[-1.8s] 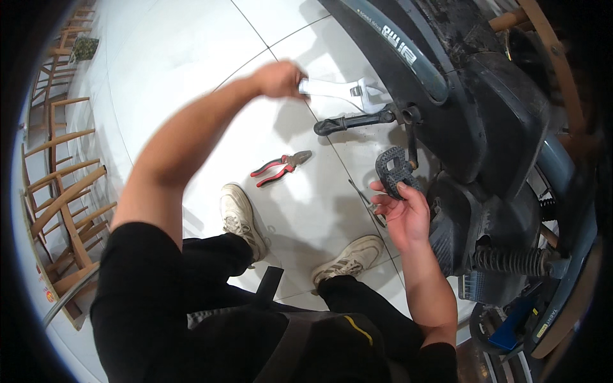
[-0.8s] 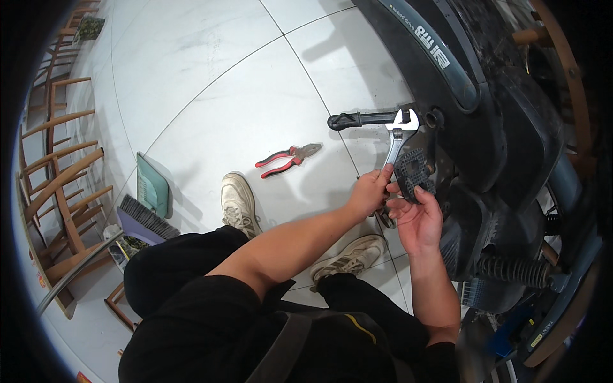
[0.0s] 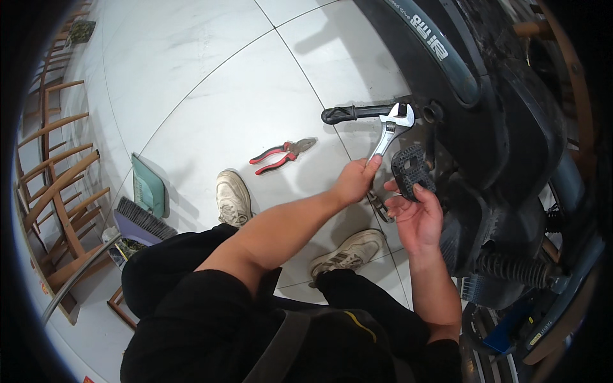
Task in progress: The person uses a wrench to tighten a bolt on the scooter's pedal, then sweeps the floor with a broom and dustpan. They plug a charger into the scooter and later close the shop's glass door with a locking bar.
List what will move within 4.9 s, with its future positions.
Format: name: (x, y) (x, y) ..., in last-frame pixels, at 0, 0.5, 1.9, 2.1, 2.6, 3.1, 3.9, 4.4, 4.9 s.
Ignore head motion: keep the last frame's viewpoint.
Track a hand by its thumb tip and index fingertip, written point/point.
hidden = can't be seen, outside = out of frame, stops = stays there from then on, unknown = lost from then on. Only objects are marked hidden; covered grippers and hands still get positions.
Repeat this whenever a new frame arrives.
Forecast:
silver adjustable wrench: (387, 137) (374, 124) (364, 118) (364, 115) (364, 107) (363, 101) (374, 86) (375, 82) (353, 116)
left hand: (378, 156)/(374, 177) (360, 136)/(339, 154) (318, 136)/(319, 117) (314, 131)/(318, 118) (308, 109)/(316, 109) (311, 103)/(317, 103) (328, 56)/(331, 58) (345, 64)/(340, 57) (340, 145)/(324, 151)

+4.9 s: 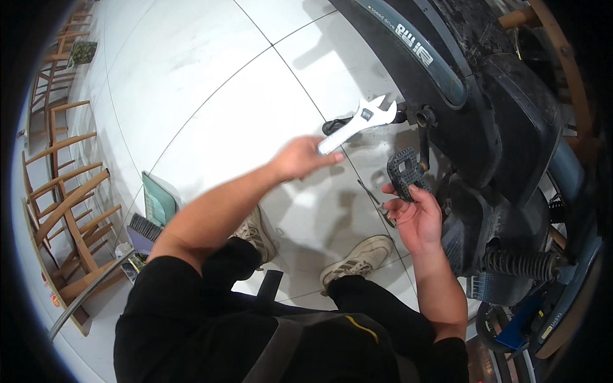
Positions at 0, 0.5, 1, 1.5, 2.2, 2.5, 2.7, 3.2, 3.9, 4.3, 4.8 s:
silver adjustable wrench: (352, 126) (387, 152) (391, 149) (383, 146) (368, 130) (371, 134) (372, 149) (394, 151) (397, 144) (386, 144) (372, 130)
left hand: (341, 156)/(327, 162) (376, 174)/(375, 198) (385, 172)/(388, 192) (372, 165)/(365, 186) (353, 143)/(334, 156) (353, 148)/(338, 167) (359, 168)/(354, 190) (389, 181)/(395, 197) (401, 190)/(407, 190) (376, 164)/(369, 186) (357, 144)/(339, 160)

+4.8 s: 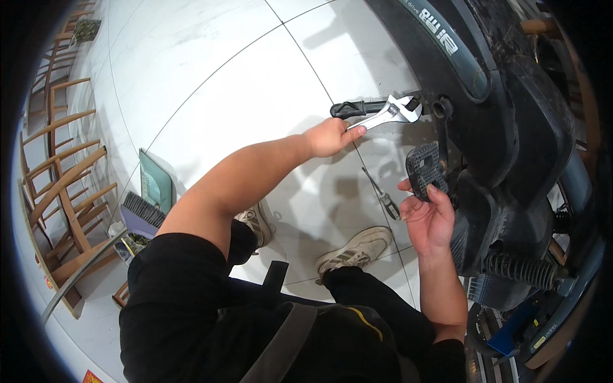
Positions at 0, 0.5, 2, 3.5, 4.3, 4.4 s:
silver adjustable wrench: (381, 118) (366, 104) (405, 136) (375, 130) (149, 97) (135, 103)
black scooter pedal with crank: (426, 170) (422, 168) (424, 169) (423, 168) (380, 118) (378, 113)
left hand: (365, 131)/(344, 145) (355, 122)/(345, 147) (407, 185)/(411, 183) (355, 138)/(337, 157) (134, 142)/(154, 187) (125, 158)/(150, 200)
right hand: (434, 188)/(413, 175) (429, 181)/(409, 171) (431, 186)/(411, 177) (427, 185)/(409, 170) (417, 115)/(410, 107) (416, 115)/(410, 105)

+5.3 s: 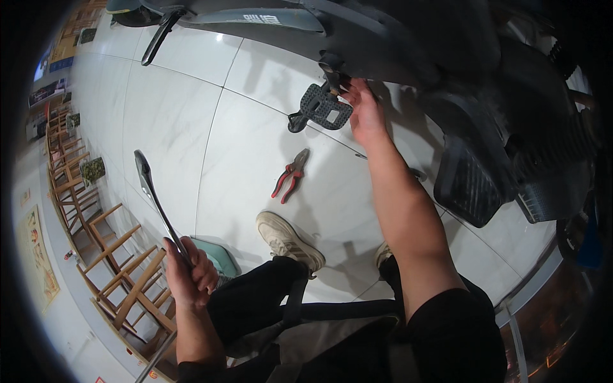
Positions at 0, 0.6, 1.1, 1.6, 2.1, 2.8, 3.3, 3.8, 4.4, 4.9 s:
silver adjustable wrench: (156, 203) (159, 210) (167, 211) (173, 206) (175, 201) (178, 194) (174, 209) (201, 196) (262, 157) (292, 153)
screwdriver: (416, 173) (416, 173) (416, 173) (416, 173) (416, 173) (416, 173) (416, 173) (416, 173) (389, 161) (334, 161)
black scooter kickstand: (300, 120) (295, 123) (302, 124) (334, 135) (360, 99) (361, 97) (306, 119) (300, 116) stops
right hand: (358, 80)/(346, 78) (304, 114)/(304, 109) (301, 100)/(302, 108) (325, 117)/(328, 125) (372, 107)/(375, 116) (363, 116)/(372, 116) (319, 114)/(315, 110) (291, 158)/(286, 162) (404, 173)/(407, 162) (345, 174)/(351, 164)

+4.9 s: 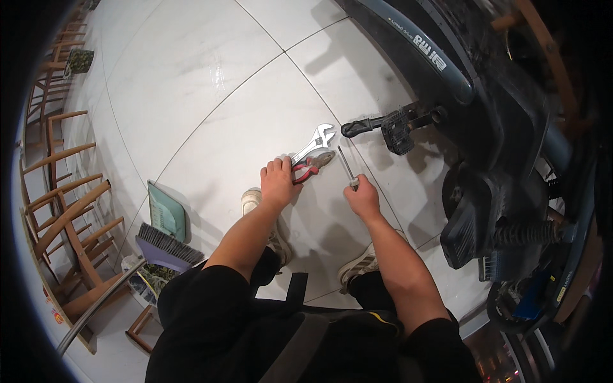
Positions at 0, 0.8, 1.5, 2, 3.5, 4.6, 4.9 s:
silver adjustable wrench: (309, 147) (306, 203) hidden hidden hidden hidden hidden
red-handled pliers: (310, 168) (313, 249) hidden hidden hidden hidden hidden
screwdriver: (350, 173) (342, 240) hidden hidden hidden (168, 58) (168, 58)
purple broom: (164, 251) (164, 251) (164, 251) (164, 251) (155, 257) (226, 267) (265, 187)
teal long-handled dustpan: (167, 213) (167, 213) (167, 213) (167, 213) (167, 213) hidden outside
left hand: (299, 185)/(286, 163) (310, 284)/(317, 265) unknown
right hand: (349, 189)/(355, 182) (324, 245)/(314, 232) unknown

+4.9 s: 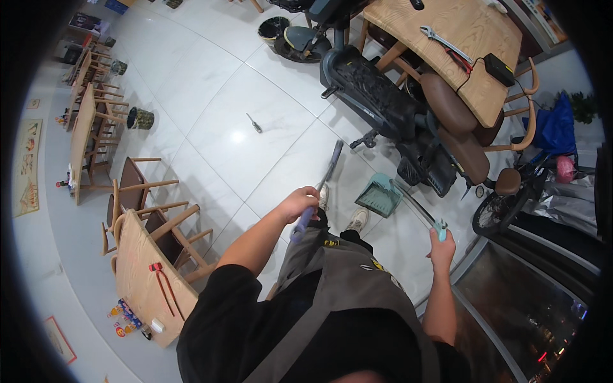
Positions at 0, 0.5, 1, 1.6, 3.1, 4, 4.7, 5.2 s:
purple broom: (333, 161) (318, 100) (357, 115) (364, 160) (376, 167) (382, 185) (402, 213) (413, 230)
teal long-handled dustpan: (380, 195) (378, 198) (388, 200) (401, 209) (396, 222) (405, 211) (407, 223) (409, 232)
left hand: (316, 205)/(317, 200) (283, 189)/(281, 184) (316, 184)/(314, 174) (281, 235)/(282, 221) (292, 206)/(293, 196) (332, 229)/(327, 228) (337, 232)/(335, 232) (351, 242)/(349, 243)
right hand: (434, 230)/(438, 230) (444, 240)/(439, 249) (444, 257)/(439, 264) (451, 256)/(448, 257) (448, 270)/(447, 268) (450, 230)/(443, 229) (451, 251)/(446, 250) (452, 264)/(447, 263)

